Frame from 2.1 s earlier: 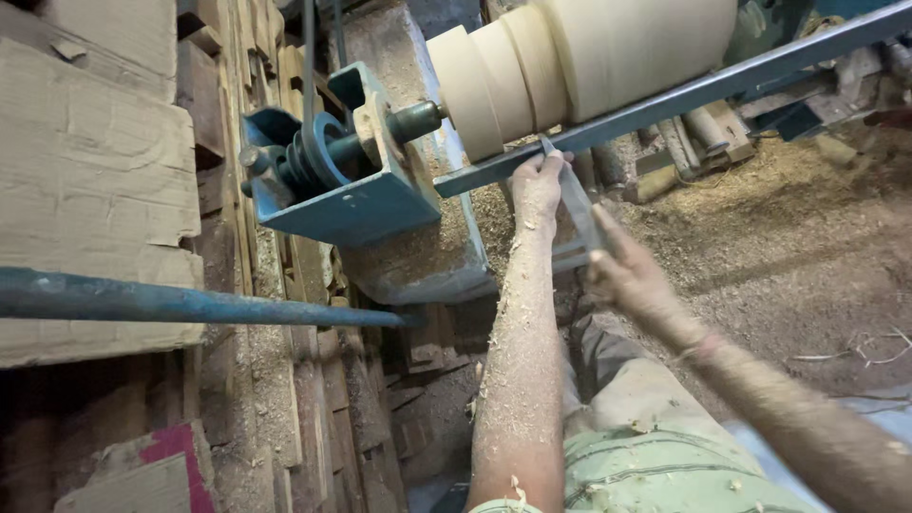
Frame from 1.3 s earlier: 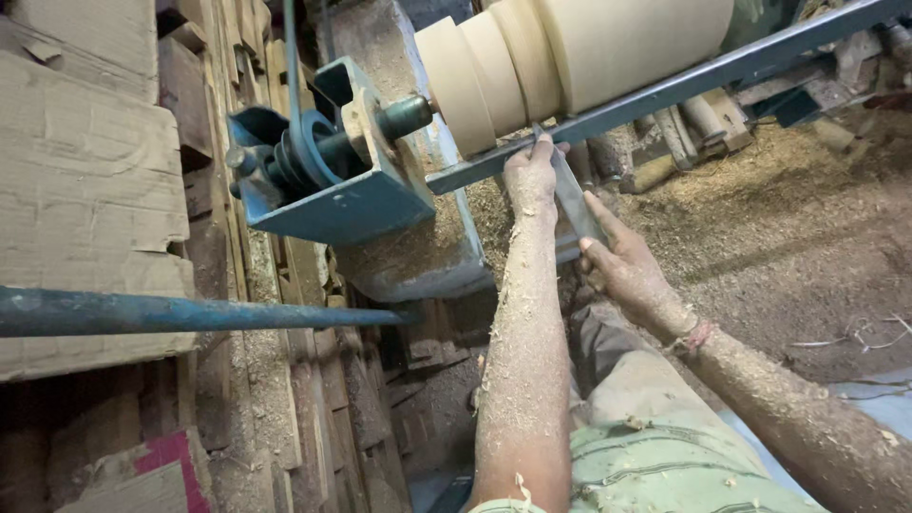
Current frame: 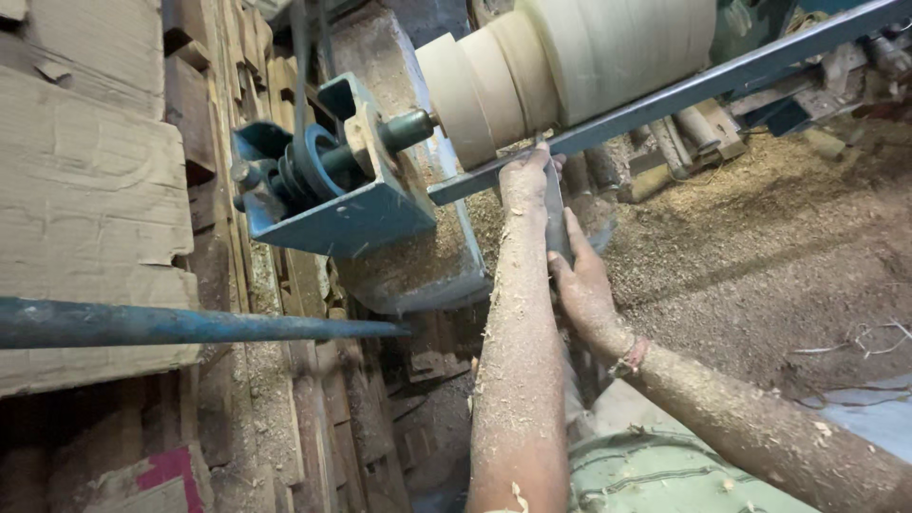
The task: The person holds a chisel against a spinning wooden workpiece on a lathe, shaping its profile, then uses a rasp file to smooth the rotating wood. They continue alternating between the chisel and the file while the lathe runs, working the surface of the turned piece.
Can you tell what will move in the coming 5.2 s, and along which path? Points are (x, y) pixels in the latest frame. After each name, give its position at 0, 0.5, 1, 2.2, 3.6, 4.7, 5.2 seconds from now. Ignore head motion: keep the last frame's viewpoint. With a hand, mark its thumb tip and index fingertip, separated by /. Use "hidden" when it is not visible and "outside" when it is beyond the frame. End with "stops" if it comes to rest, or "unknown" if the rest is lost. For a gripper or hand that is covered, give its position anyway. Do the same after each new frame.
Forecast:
flat steel chisel: (556, 211) (567, 209) (578, 195) (557, 210) (562, 202) (581, 200) (563, 206)
right hand: (551, 257)/(567, 210) (571, 255)/(579, 206) (602, 240)/(595, 196) (553, 253)/(569, 204) (559, 252)/(575, 201) (597, 251)/(599, 203) (564, 257)/(579, 210)

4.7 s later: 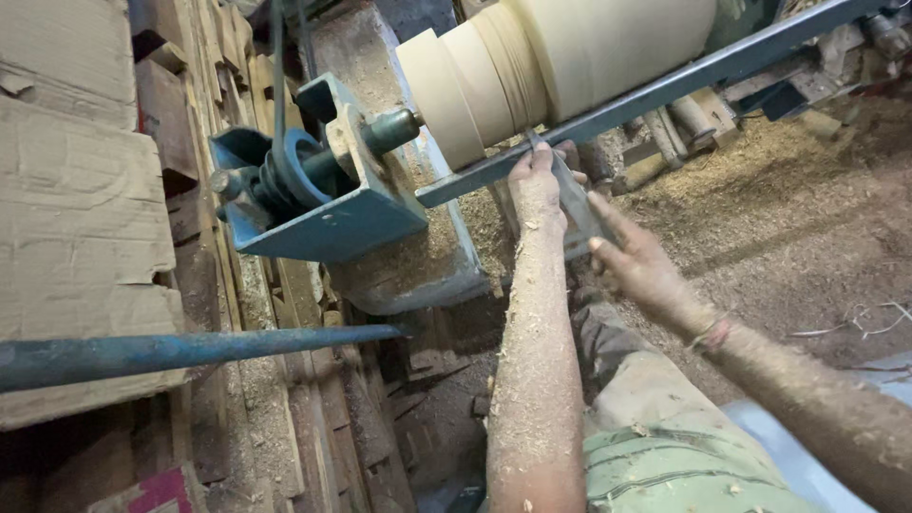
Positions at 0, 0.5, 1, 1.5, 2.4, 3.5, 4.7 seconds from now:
flat steel chisel: (574, 197) (557, 204) (579, 200) (558, 200) (585, 197) (581, 192) (571, 189)
left hand: (540, 143)/(557, 153) (544, 144)/(559, 158) (544, 143)/(566, 151) (548, 139)/(562, 147) (550, 138)/(573, 145) (548, 137)/(568, 148) (554, 132)/(570, 140)
right hand: (594, 250)/(593, 200) (559, 259)/(573, 208) (595, 245)/(594, 196) (559, 254)/(575, 207) (597, 244)/(597, 195) (597, 242)/(598, 192) (570, 240)/(583, 185)

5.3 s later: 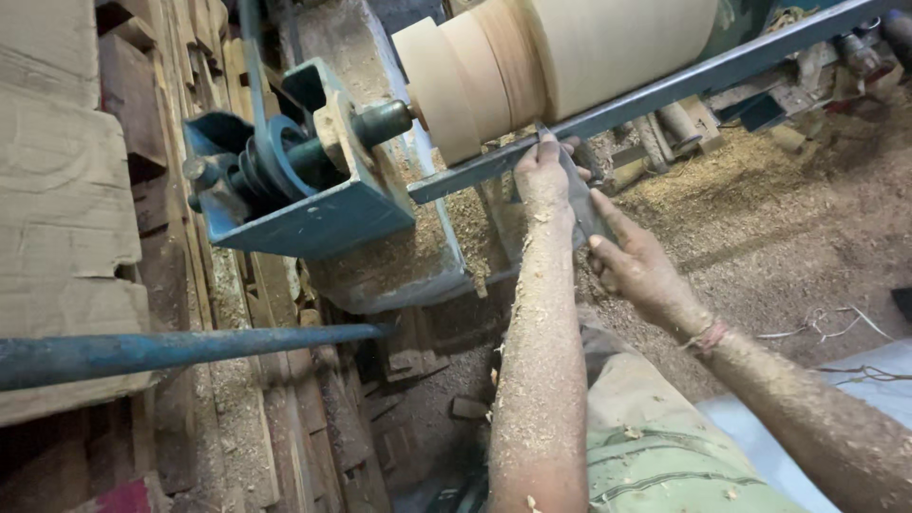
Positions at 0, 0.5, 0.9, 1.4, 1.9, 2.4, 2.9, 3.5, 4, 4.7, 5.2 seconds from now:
flat steel chisel: (579, 197) (591, 189) (578, 200) (571, 199) (558, 202) (576, 199) (598, 182) (584, 212) (575, 200) (581, 184) (574, 196)
left hand: (547, 135)/(565, 150) (547, 138)/(570, 143) (556, 135)/(573, 148) (556, 130)/(572, 145) (550, 132)/(561, 141) (545, 138)/(561, 150) (548, 134)/(568, 138) (561, 165)/(579, 173) (540, 136)/(558, 149) stops
right hand: (593, 246)/(595, 194) (623, 233)/(611, 180) (584, 250)/(595, 198) (571, 246)/(586, 195) (550, 246)/(573, 197) (589, 247)/(592, 194) (632, 222)/(612, 172) (610, 273)/(608, 221) (593, 250)/(593, 197) (616, 230)/(602, 183) (594, 247)/(595, 194)

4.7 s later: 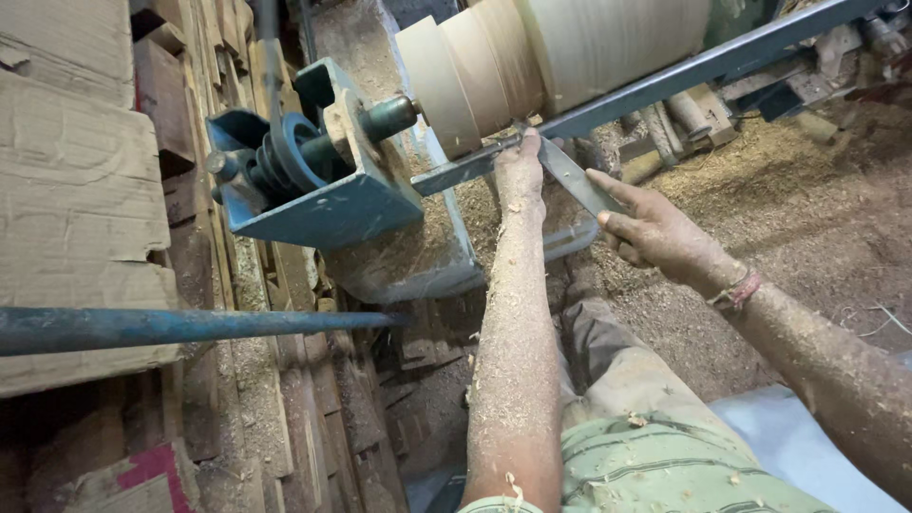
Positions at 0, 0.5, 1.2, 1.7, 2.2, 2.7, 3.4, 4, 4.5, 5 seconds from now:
flat steel chisel: (573, 177) (566, 189) (567, 191) (567, 191) (553, 193) (567, 183) (626, 258) (632, 124) hidden hidden
long rasp file: hidden hidden hidden hidden hidden hidden hidden hidden (635, 129) (615, 139)
left hand: (531, 128)/(548, 136) (536, 130)/(552, 137) (534, 134)/(548, 139) (534, 132)/(548, 137) (538, 126)/(552, 139) (533, 120)/(549, 124) (545, 275)/(552, 281) (492, 379)/(490, 385) (501, 361)/(497, 379) (498, 360)/(491, 363)
right hand: (601, 222)/(591, 176) (581, 238)/(583, 186) (582, 237)/(583, 184) (581, 239)/(583, 187) (553, 242)/(568, 192) (588, 233)/(586, 185) (649, 308)/(642, 278) (618, 113)/(632, 93) (624, 119)/(631, 109) (612, 162)/(610, 162)

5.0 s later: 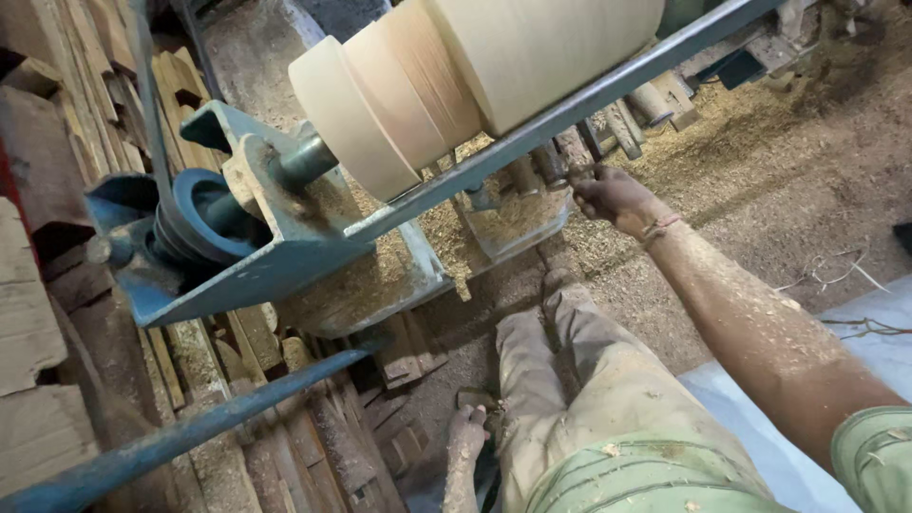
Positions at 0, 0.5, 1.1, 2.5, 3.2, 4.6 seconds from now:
long rasp file: (574, 152) (608, 207) (613, 186) (624, 325) (586, 356) hidden
left hand: (483, 396)/(477, 397) (563, 337)/(551, 319) (563, 272)/(565, 271) (617, 280)/(617, 286) (604, 300)/(599, 301) (599, 320)/(603, 316)
right hand: (574, 180)/(572, 178) (597, 242)/(591, 242) (600, 194)/(598, 202) (623, 364)/(623, 370) (566, 374)/(567, 383) (653, 348)/(642, 362)

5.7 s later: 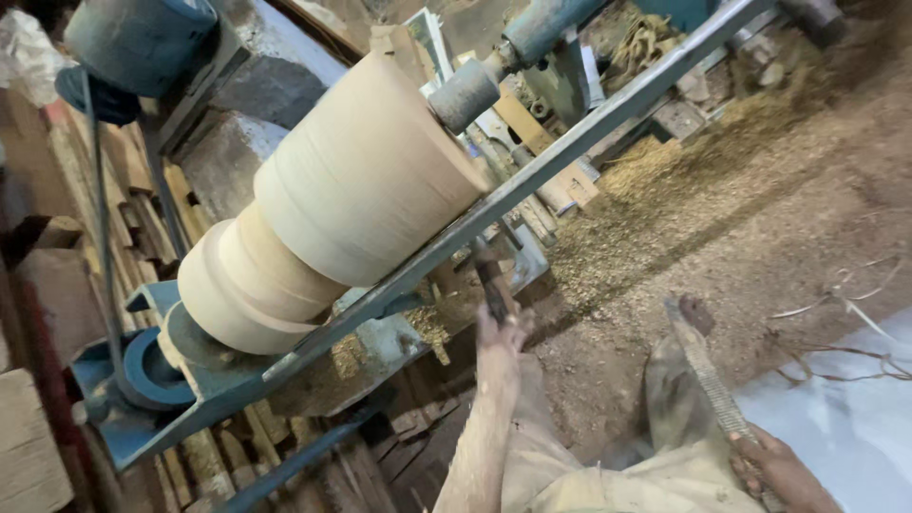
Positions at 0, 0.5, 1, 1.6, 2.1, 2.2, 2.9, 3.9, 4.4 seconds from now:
long rasp file: (715, 392) hidden hidden (495, 431) (496, 368) (485, 362) (479, 366) (494, 352) (457, 390)
wooden-handled turning tool: (490, 282) (500, 239) hidden hidden hidden hidden hidden hidden hidden
left hand: (511, 317)/(501, 296) (507, 265)/(491, 260) (472, 398)/(499, 384) (382, 445)/(422, 430) (421, 295)/(442, 291) (417, 280)/(437, 275) (399, 260)/(425, 258) (395, 260)/(419, 253) (404, 254)/(421, 257)

